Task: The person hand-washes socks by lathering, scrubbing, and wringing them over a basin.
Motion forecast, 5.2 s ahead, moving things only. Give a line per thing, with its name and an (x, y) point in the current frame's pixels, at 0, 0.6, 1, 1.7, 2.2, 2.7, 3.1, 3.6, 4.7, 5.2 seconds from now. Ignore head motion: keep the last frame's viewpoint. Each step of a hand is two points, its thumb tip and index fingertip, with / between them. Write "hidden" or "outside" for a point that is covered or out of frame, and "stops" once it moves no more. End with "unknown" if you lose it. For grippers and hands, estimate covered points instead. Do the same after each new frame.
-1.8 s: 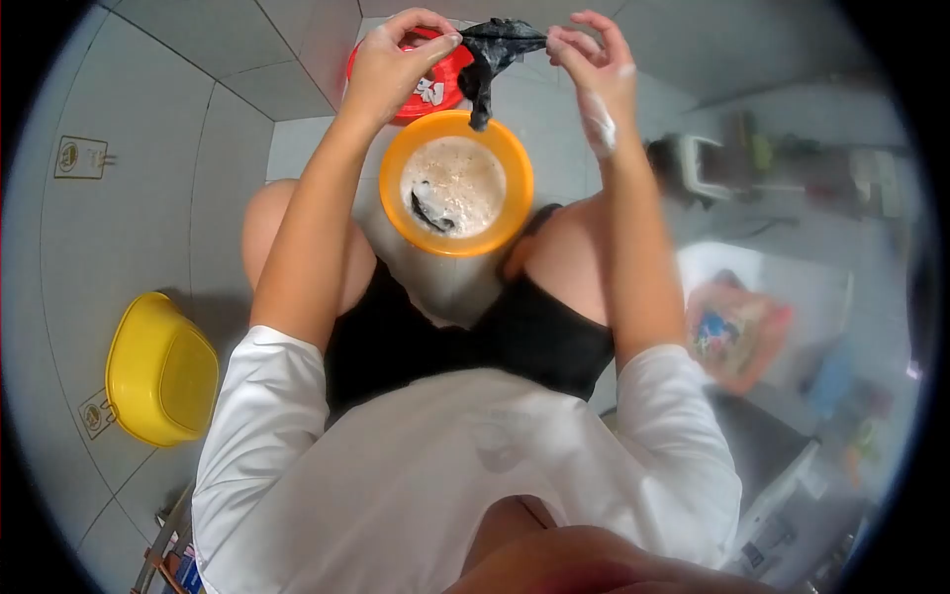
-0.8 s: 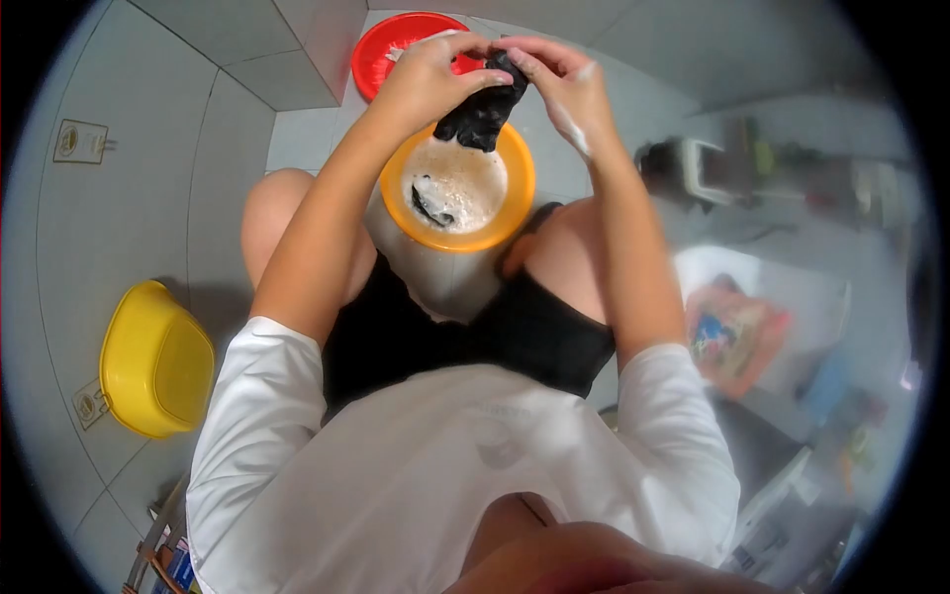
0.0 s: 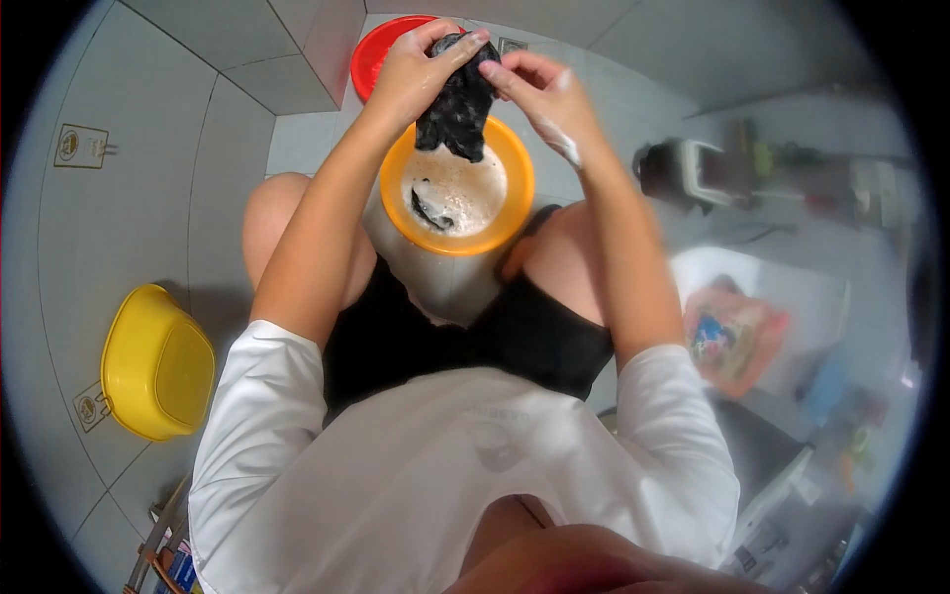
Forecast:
black sock: (459, 98) (450, 67) (496, 60) (473, 45) (490, 44) (477, 99) (451, 69) (441, 62) hidden (493, 145)
left hand: (486, 43)/(478, 48) (428, 3)/outside (461, 29)/(460, 20) (408, 6)/(406, 17) (413, 10)/(418, 33) (470, 37)/(484, 50) (426, 26)/(443, 31) (417, 4)/(439, 17) (474, 76)/(489, 82) (478, 72)/(491, 87)
right hand: (484, 73)/(483, 75) (474, 110)/(477, 118) (533, 52)/(524, 41) (539, 51)/(548, 17) (569, 36)/(583, 11) (510, 55)/(506, 35) (494, 65)/(462, 66) (529, 53)/(506, 43) (460, 79)/(450, 70) (491, 54)/(482, 41)

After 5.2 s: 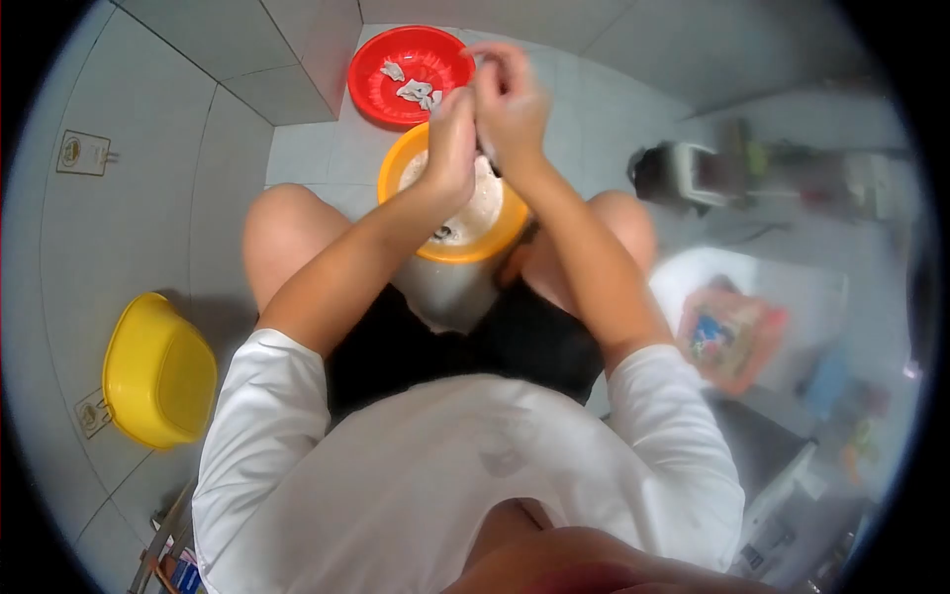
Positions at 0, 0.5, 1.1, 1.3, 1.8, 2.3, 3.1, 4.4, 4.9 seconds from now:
black sock: (488, 156) (515, 125) (503, 129) (499, 130) (482, 148) (458, 158) (503, 73) (522, 93) (507, 98)
left hand: (473, 85)/(486, 99) (501, 84)/(523, 108) (473, 75)/(494, 92) (490, 88)/(508, 103) (487, 80)/(502, 94) (451, 60)/(482, 81) (502, 88)/(496, 84) (525, 123)/(513, 120) (503, 122)/(498, 90)
right hand: (485, 67)/(477, 54) (542, 45)/(542, 38) (492, 72)/(485, 60) (511, 59)/(511, 43) (488, 74)/(489, 55) (467, 75)/(463, 60) (508, 54)/(503, 41) (515, 53)/(525, 31) (520, 51)/(513, 45)

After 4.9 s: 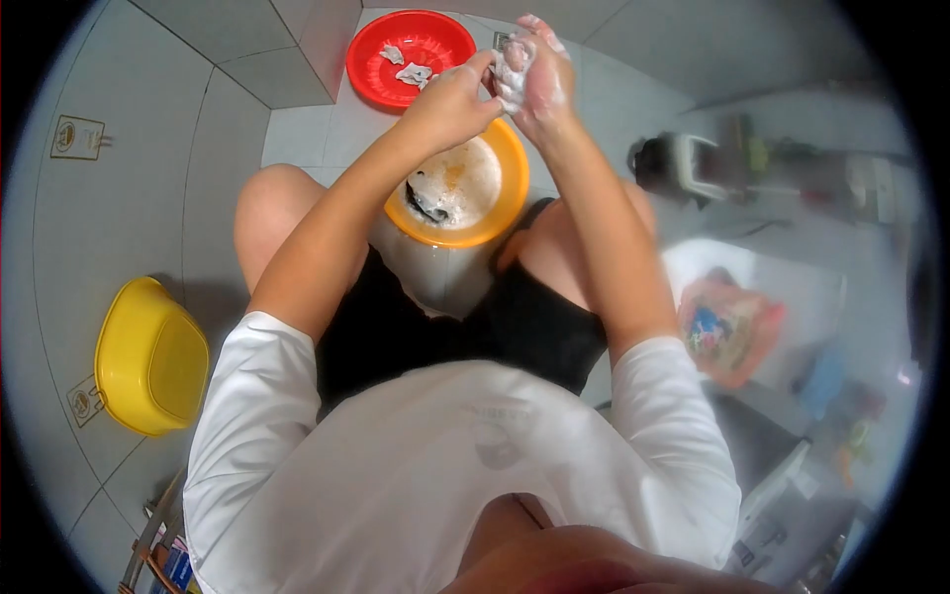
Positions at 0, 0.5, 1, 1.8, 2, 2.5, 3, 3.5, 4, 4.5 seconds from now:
black sock: (506, 77) (502, 80) (501, 47) (476, 41) (474, 32) (518, 75) (509, 88) (464, 94) (502, 100) (488, 91)
left hand: (502, 101)/(498, 70) (497, 103)/(495, 84) (506, 74)/(469, 44) (446, 26)/(453, 24) (432, 12)/(447, 18) (518, 76)/(510, 105) (521, 96)/(513, 115) (478, 50)/(496, 72) (499, 74)/(516, 93) (471, 67)/(490, 78)
right hand: (521, 30)/(514, 24) (524, 27)/(518, 29) (521, 33)/(518, 6) (486, 55)/(498, 15) (507, 46)/(517, 19) (549, 23)/(558, 18) (551, 18)/(560, 12) (485, 46)/(478, 36) (513, 28)/(508, 15) (519, 22)/(515, 13)

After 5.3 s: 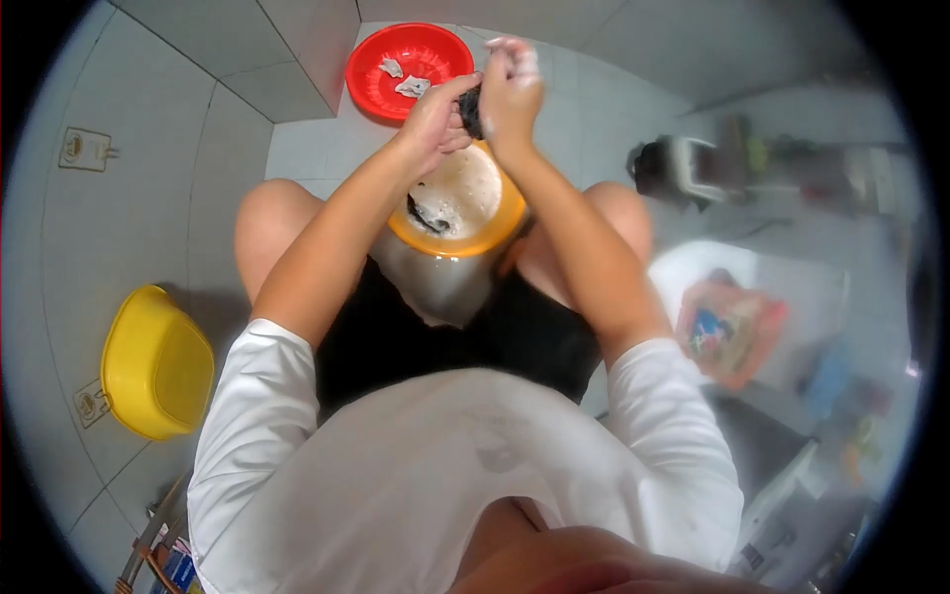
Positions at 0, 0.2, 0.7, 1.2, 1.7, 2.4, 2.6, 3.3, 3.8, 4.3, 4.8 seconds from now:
black sock: (471, 111) (463, 80) (468, 96) (472, 113) hidden hidden hidden hidden (468, 98) (485, 79) (441, 54)
left hand: (462, 77)/(476, 95) (447, 62)/(471, 69) (463, 78)/(475, 100) (467, 72)/(485, 92) (456, 78)/(478, 90) (460, 67)/(484, 82) (457, 76)/(478, 95) (451, 70)/(469, 86) (469, 79)/(475, 103) (458, 80)/(478, 93) (420, 31)/(437, 59)
right hand: (487, 55)/(487, 46) (443, 82)/(441, 73) (441, 78)/(433, 64) (464, 60)/(456, 49) (467, 68)/(461, 58) (468, 65)/(456, 53) (468, 61)/(452, 48) (448, 74)/(428, 65) (460, 67)/(446, 60) (438, 89)/(425, 87) (485, 34)/(477, 28)

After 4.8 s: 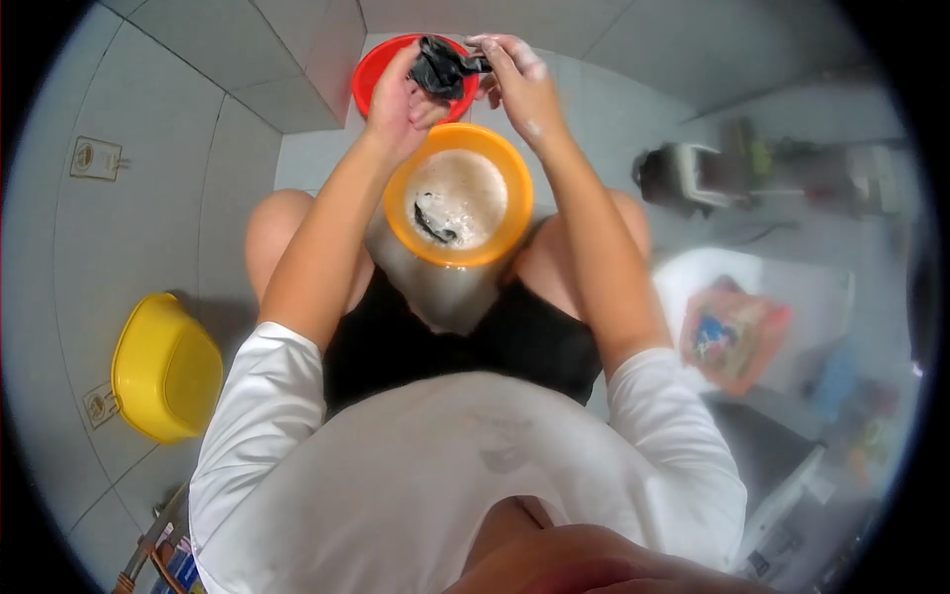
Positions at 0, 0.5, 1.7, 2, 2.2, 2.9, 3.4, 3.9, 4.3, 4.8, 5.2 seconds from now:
black sock: (442, 68) (472, 48) (468, 57) (481, 70) (491, 86) (464, 80) (458, 95) (456, 89) (449, 114) (442, 116) (454, 123)
left hand: (421, 46)/(438, 74) (414, 37)/(396, 73) (408, 45)/(408, 40) (438, 67)/(429, 54) (448, 94)/(436, 65) (446, 66)/(446, 58) (438, 56)/(464, 57) (457, 72)/(456, 46) (463, 71)/(464, 70) (454, 82)/(456, 69) (464, 83)/(464, 86)
right hand: (485, 47)/(477, 41) (510, 43)/(497, 42) (529, 45)/(518, 46) (513, 50)/(509, 50) (522, 44)/(506, 53) (486, 69)/(487, 61) (498, 77)/(479, 72) (469, 81)/(467, 68) (479, 78)/(475, 69) (472, 91)/(472, 77) (482, 87)/(478, 72)

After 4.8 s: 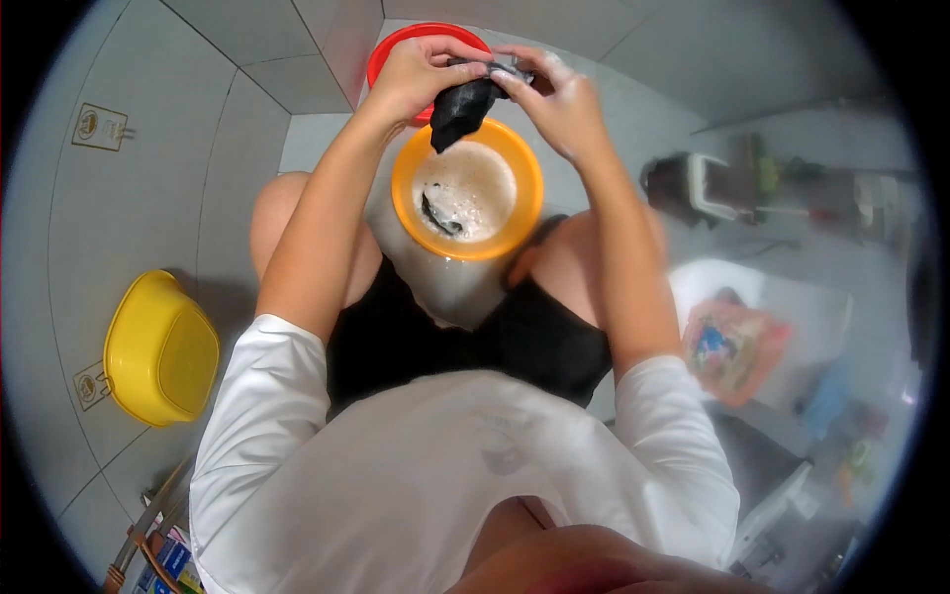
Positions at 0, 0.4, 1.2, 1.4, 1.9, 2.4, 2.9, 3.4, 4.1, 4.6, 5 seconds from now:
black sock: (468, 104) (479, 112) (514, 52) (503, 46) (496, 102) (470, 92) (494, 94) (520, 97) (515, 78) (544, 79) (567, 89)
left hand: (483, 70)/(484, 58) (494, 72)/(491, 75) (502, 75)/(499, 66) (473, 34)/(469, 34) (482, 58)/(508, 83) (469, 66)/(481, 81) (487, 69)/(498, 89) (511, 71)/(517, 89) (504, 57)/(518, 78) (538, 106)/(555, 100) (523, 102)/(539, 117)
right hand: (500, 81)/(501, 67) (510, 78)/(507, 62) (556, 37)/(554, 19) (550, 52)/(555, 29) (504, 63)/(502, 58) (442, 113)/(433, 105) (503, 56)/(499, 38) (528, 39)/(534, 32) (529, 51)/(526, 29) (561, 38)/(543, 38) (613, 29)/(597, 64)

